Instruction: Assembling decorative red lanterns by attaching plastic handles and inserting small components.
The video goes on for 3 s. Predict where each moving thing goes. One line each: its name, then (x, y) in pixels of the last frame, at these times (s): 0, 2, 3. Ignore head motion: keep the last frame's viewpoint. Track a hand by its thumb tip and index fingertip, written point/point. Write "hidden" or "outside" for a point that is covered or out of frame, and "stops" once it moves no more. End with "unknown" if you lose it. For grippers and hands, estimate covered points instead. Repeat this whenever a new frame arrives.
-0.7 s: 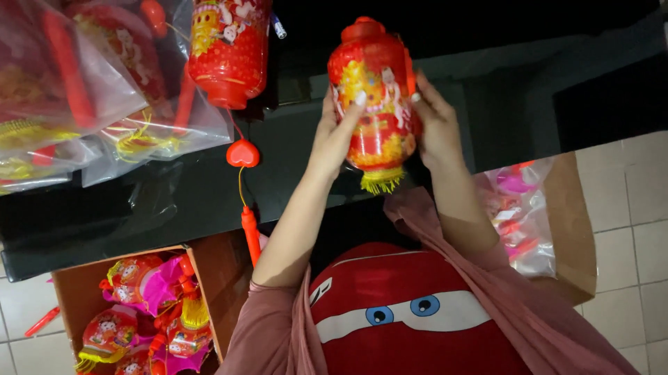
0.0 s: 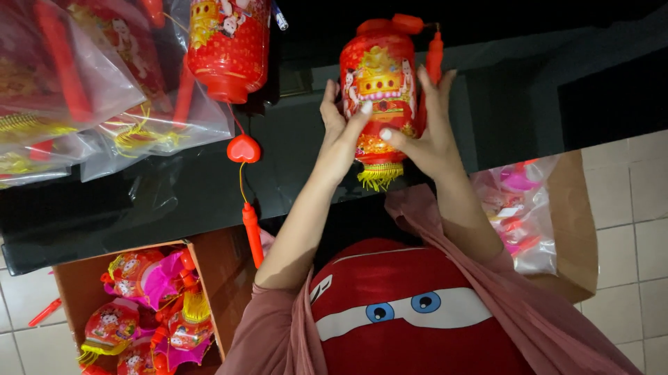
red cylindrical lantern with yellow tassel: (379, 97) outside hidden
red cylindrical lantern with heart charm and handle: (228, 46) (228, 46) (262, 121)
left hand: (367, 107)/(328, 84) (312, 130)/(290, 110) (224, 226)/(213, 211)
right hand: (384, 133)/(424, 68) outside (279, 156)/(282, 97)

